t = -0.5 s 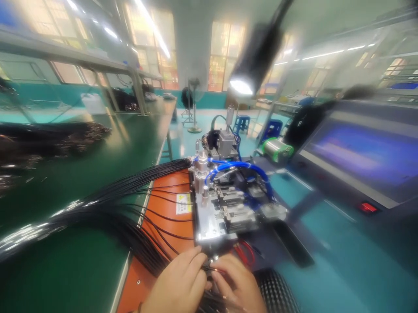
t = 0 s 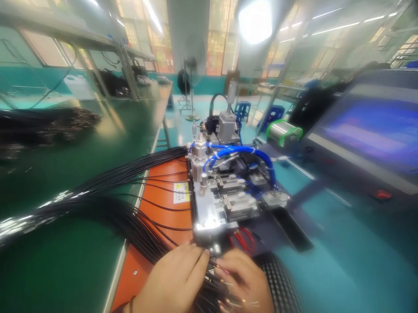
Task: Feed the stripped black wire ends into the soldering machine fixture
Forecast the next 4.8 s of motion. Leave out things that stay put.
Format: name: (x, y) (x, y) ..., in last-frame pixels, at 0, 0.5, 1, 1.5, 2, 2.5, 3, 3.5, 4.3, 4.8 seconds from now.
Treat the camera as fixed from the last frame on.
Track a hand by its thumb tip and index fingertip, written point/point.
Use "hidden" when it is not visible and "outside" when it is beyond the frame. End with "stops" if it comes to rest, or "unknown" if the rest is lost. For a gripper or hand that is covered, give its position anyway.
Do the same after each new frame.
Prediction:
bundle of black wires with stripped ends: (125, 223) (131, 222) (131, 223) (130, 223) (132, 220) (131, 220) (132, 216) (134, 217) stops
left hand: (198, 279)/(209, 257) (193, 268)/(205, 262) (193, 270)/(203, 269) (194, 269)/(209, 259) (195, 268)/(210, 259) (191, 268)/(210, 255) (196, 258)/(218, 248) (193, 264)/(218, 248) stops
right hand: (219, 268)/(214, 269) (219, 276)/(210, 273) (220, 268)/(215, 274) (221, 250)/(219, 261) (217, 254)/(215, 263) (218, 250)/(221, 264) (222, 246)/(224, 257) (222, 249)/(226, 256) (224, 245)/(221, 250) (223, 244)/(222, 253)

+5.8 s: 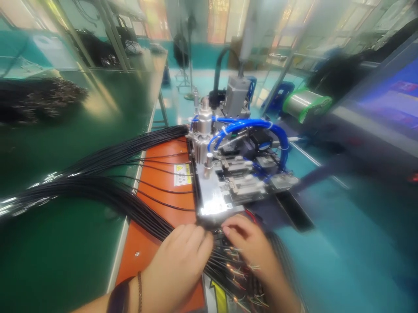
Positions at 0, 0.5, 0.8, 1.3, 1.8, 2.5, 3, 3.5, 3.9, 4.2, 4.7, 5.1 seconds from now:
left hand: (196, 253)/(210, 242) (188, 272)/(205, 241) (188, 268)/(204, 243) (188, 261)/(205, 243) (186, 258)/(203, 245) (202, 265)/(209, 251) (199, 260)/(213, 246) (195, 255)/(207, 256) (193, 258)/(207, 257) (192, 252)/(207, 254) (194, 255)/(208, 256) (195, 252)/(209, 247)
right hand: (225, 227)/(221, 230) (229, 227)/(224, 226) (228, 230)/(223, 233) (234, 277)/(222, 267) (229, 264)/(222, 265) (228, 238)/(225, 243) (229, 244)/(230, 239) (228, 244)/(225, 245) (230, 240)/(228, 245) (229, 232)/(233, 241) (222, 239)/(217, 247) (220, 237)/(217, 240)

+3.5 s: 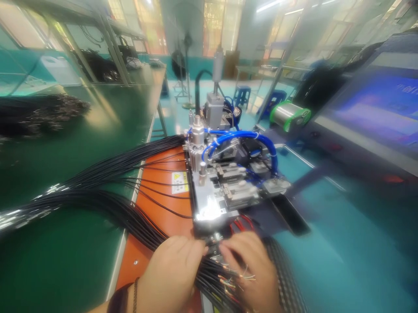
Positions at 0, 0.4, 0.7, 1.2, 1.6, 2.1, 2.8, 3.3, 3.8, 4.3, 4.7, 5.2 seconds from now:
bundle of black wires with stripped ends: (123, 213) (123, 214) (123, 213) (124, 213) (125, 212) (128, 210) stops
left hand: (192, 261)/(204, 261) (190, 264)/(204, 263) (189, 258)/(203, 260) (191, 261)/(204, 261) (192, 258)/(205, 253) (194, 253)/(215, 239) (198, 249)/(218, 240) (202, 251)/(218, 241) (196, 254)/(217, 239) stops
right hand: (223, 249)/(220, 249) (225, 244)/(223, 250) (224, 237)/(228, 246) (218, 244)/(213, 252) (216, 243)/(213, 246) (219, 237)/(223, 245) (225, 238)/(224, 245) (224, 232)/(220, 233) (222, 230)/(221, 237) (223, 232)/(223, 242) stops

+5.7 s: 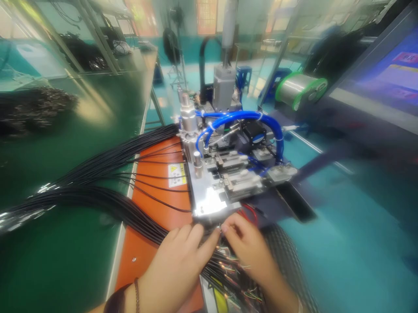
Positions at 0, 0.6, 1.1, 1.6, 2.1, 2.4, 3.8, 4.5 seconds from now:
bundle of black wires with stripped ends: (122, 207) (123, 207) (122, 207) (117, 207) (115, 211) (114, 212) (107, 212) (110, 211)
left hand: (193, 249)/(218, 231) (193, 249)/(218, 231) (192, 248)/(218, 231) (184, 255)/(199, 246) (185, 268)/(198, 240) (186, 266)/(198, 252) (197, 258)/(207, 247) (198, 265)/(206, 254)
right hand: (224, 224)/(226, 235) (225, 224)/(226, 236) (221, 225)/(223, 230) (221, 222)/(219, 225) (225, 228)/(224, 224) (227, 272)/(216, 263) (220, 236)/(221, 236) (217, 239)/(216, 247)

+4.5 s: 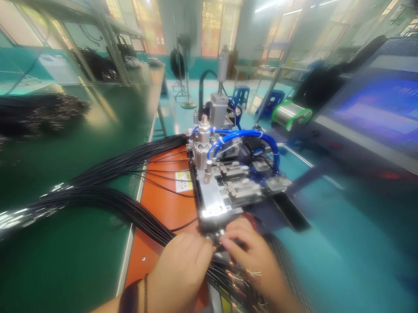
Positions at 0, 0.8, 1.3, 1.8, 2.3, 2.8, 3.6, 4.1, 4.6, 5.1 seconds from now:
bundle of black wires with stripped ends: (129, 209) (129, 210) (128, 210) (127, 212) (129, 212) (129, 213) (139, 204) stops
left hand: (206, 262)/(213, 253) (210, 263)/(218, 254) (211, 272)/(222, 259) (205, 261)/(213, 252) (205, 263)/(210, 258) (203, 265)/(210, 262) (204, 245)/(221, 236) (203, 248)/(220, 236) (200, 249)/(222, 234) (200, 247)/(224, 232)
right hand: (223, 239)/(222, 246) (229, 251)/(224, 256) (226, 254)/(229, 262) (233, 248)/(228, 244) (226, 243)/(224, 247) (219, 244)/(216, 254) (229, 236)/(229, 242) (230, 227)/(225, 230) (227, 229)/(226, 236) (228, 227)/(226, 233)

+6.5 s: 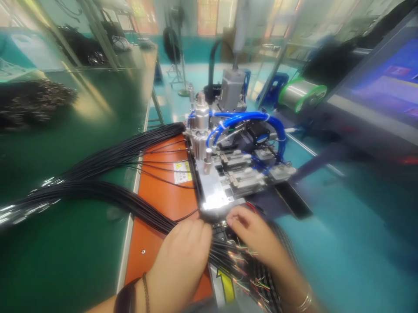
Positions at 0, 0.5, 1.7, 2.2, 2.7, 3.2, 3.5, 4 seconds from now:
bundle of black wires with stripped ends: (129, 202) (126, 205) (123, 207) (122, 204) (120, 207) (124, 205) (122, 207) (127, 200)
left hand: (196, 242)/(209, 235) (201, 257)/(209, 235) (204, 251)/(214, 239) (205, 244)/(215, 231) (202, 244)/(208, 251) (205, 250)/(209, 256) (205, 241)/(211, 242) (200, 238)/(221, 223)
right hand: (229, 220)/(228, 225) (235, 243)/(230, 235) (224, 232)/(222, 233) (225, 235)/(227, 240) (228, 238)/(225, 240) (220, 239)/(218, 249) (222, 239)/(219, 236) (227, 219)/(231, 226)

